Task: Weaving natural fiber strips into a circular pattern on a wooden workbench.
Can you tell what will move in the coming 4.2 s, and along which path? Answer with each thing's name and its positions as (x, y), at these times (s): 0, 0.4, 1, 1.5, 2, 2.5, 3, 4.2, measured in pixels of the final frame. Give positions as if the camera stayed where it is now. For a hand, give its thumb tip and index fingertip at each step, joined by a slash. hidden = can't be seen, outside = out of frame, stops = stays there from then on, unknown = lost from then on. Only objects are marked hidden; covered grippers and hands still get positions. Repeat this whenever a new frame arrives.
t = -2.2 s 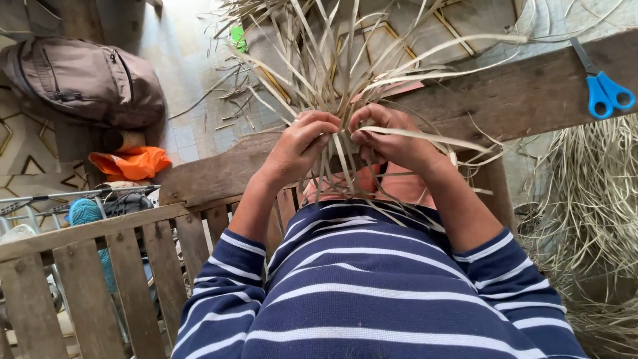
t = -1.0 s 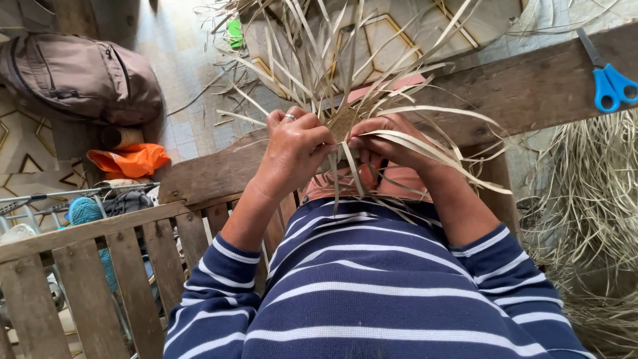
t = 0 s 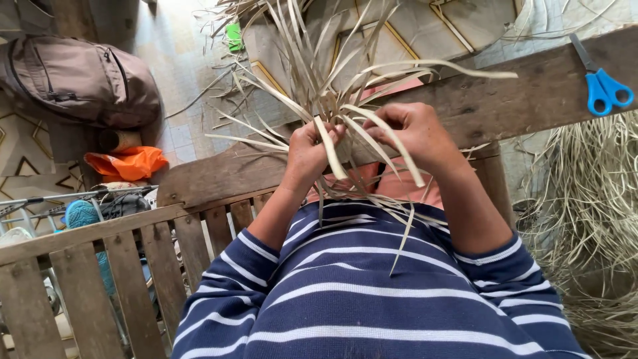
partly woven fiber basket with loose strips: (341, 132) (338, 119) (343, 140) (329, 145) (326, 147) (337, 146) (333, 142) (340, 145)
left hand: (345, 129)/(343, 133) (354, 140)/(348, 132) (355, 133)/(346, 143) (305, 111)/(325, 137) (191, 198)/(220, 152) (337, 145)/(326, 142) (331, 152)/(321, 152) (341, 155)/(341, 152)
right hand: (365, 132)/(367, 123) (318, 157)/(314, 153) (356, 132)/(352, 126) (340, 143)/(340, 138) (343, 137)/(349, 135) (346, 155)/(342, 132) (428, 109)/(452, 101) (350, 155)/(353, 152)

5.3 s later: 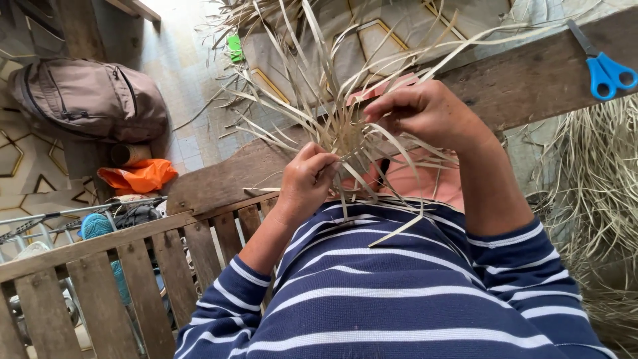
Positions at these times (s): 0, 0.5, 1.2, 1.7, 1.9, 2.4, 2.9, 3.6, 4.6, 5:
partly woven fiber basket with loose strips: (346, 145) (348, 146) (336, 151) (337, 154) (339, 154) (336, 153) (335, 156) (336, 156) (332, 161) (329, 147)
left hand: (339, 163)/(338, 161) (338, 167)/(341, 164) (316, 160)/(319, 157) (317, 165)/(313, 159) (317, 165)/(312, 160) (313, 168)/(309, 162) (313, 168)/(309, 165) (327, 166)/(319, 160) (337, 172)/(337, 168) (348, 160)/(340, 161)
right hand: (383, 125)/(366, 111) (369, 124)/(364, 120) (365, 134)/(332, 134) (363, 155)/(339, 143) (358, 151)/(335, 137) (358, 151)/(337, 140) (357, 148)/(335, 141) (359, 154)/(339, 140) (326, 131)/(331, 147) (325, 116)/(306, 95)

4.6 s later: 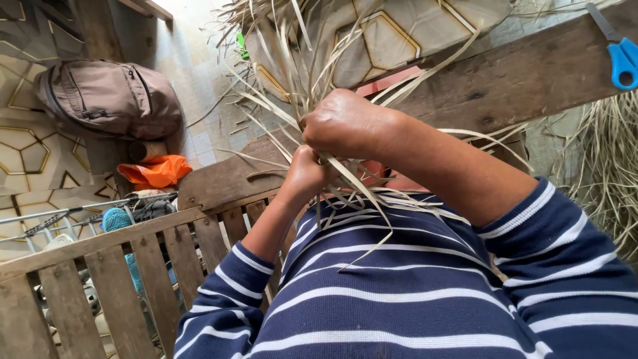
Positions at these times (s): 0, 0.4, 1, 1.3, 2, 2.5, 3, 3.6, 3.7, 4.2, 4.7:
partly woven fiber basket with loose strips: (331, 160) (327, 146) (334, 146) (338, 150) (334, 152) (334, 158) (333, 162) (337, 160) (335, 160) (339, 164) (338, 165)
left hand: (337, 170)/(338, 167) (346, 158)/(339, 159) (338, 143)/(339, 141) (347, 148)/(344, 146) (325, 168)/(320, 162) (333, 173)/(326, 172) (337, 181)/(334, 179) (346, 179)/(346, 178) (342, 179)/(343, 176) (335, 171)/(336, 166) (336, 177)/(338, 179)
right hand: (324, 130)/(329, 146) (322, 115)/(300, 95) (362, 138)/(356, 133) (345, 142)/(343, 144) (367, 158)/(364, 164) (342, 160)/(329, 132) (338, 175)/(344, 180) (320, 152)/(308, 149) (308, 142)/(299, 128) (335, 158)/(336, 155) (333, 164)/(329, 159)

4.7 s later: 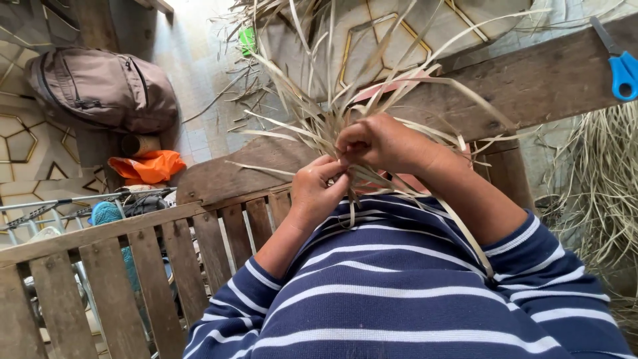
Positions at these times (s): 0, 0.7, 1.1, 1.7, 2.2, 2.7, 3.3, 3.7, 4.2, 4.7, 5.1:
partly woven fiber basket with loose strips: (351, 162) (352, 155) (357, 145) (364, 137) (358, 139) (349, 138) (340, 140) (350, 137) (367, 123) (416, 79) (397, 121)
left hand: (348, 174)/(350, 175) (346, 160)/(346, 166) (355, 152)/(350, 158) (356, 147)/(358, 149) (351, 140)/(349, 137) (339, 144)/(336, 141) (339, 150)/(336, 148) (342, 145)/(346, 139) (371, 105)/(374, 100) (404, 79)/(411, 64) (398, 131)/(398, 122)
right hand: (346, 161)/(342, 155) (357, 186)/(364, 182) (367, 165)/(372, 151) (366, 162)/(376, 157) (368, 159)/(370, 163) (362, 133)/(357, 116) (332, 134)/(329, 128) (356, 162)/(358, 155) (389, 198)/(374, 169) (406, 146)/(393, 116) (543, 156)/(573, 130)

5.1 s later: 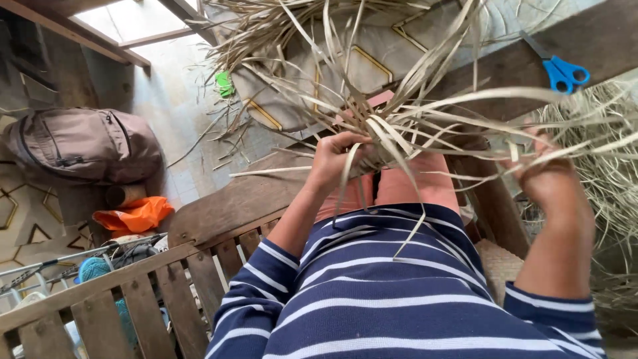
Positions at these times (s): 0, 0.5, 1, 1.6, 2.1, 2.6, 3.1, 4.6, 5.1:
partly woven fiber basket with loose strips: (371, 140) (391, 142) (397, 140) (384, 139) (383, 139) (385, 138) (382, 146) (364, 145) (386, 137)
left hand: (373, 148)/(372, 140) (394, 154)/(391, 145) (393, 152)/(395, 149) (381, 143)/(376, 144) (389, 141)/(385, 142) (386, 138)/(386, 134) (376, 152)/(375, 156) (357, 140)/(356, 137) (385, 135)/(385, 132)
right hand: (503, 153)/(524, 128) (422, 168)/(418, 163) (398, 146)/(403, 153) (380, 149)/(379, 145) (379, 141)/(382, 131) (383, 138)/(390, 131) (397, 162)/(394, 155) (376, 142)/(370, 134) (392, 148)/(398, 146)

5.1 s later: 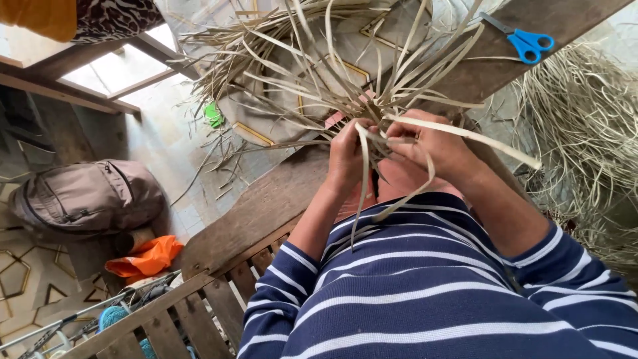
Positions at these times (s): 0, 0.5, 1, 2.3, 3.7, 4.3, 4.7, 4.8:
partly woven fiber basket with loose strips: (377, 132) (383, 134) (379, 134) (382, 131) (366, 139) (367, 132) (365, 126) (365, 125)
left hand: (376, 130)/(375, 127) (388, 138)/(381, 129) (387, 132)/(382, 134) (383, 138)/(380, 138) (364, 145)/(364, 140) (373, 142)/(368, 135) (380, 136)/(374, 121) (382, 137)/(375, 123)
right hand: (385, 141)/(390, 137) (370, 122)/(373, 125) (381, 125)/(395, 126) (400, 137)/(385, 130) (374, 152)/(387, 151) (358, 122)/(373, 123) (358, 115)/(369, 126) (357, 117)/(368, 128)

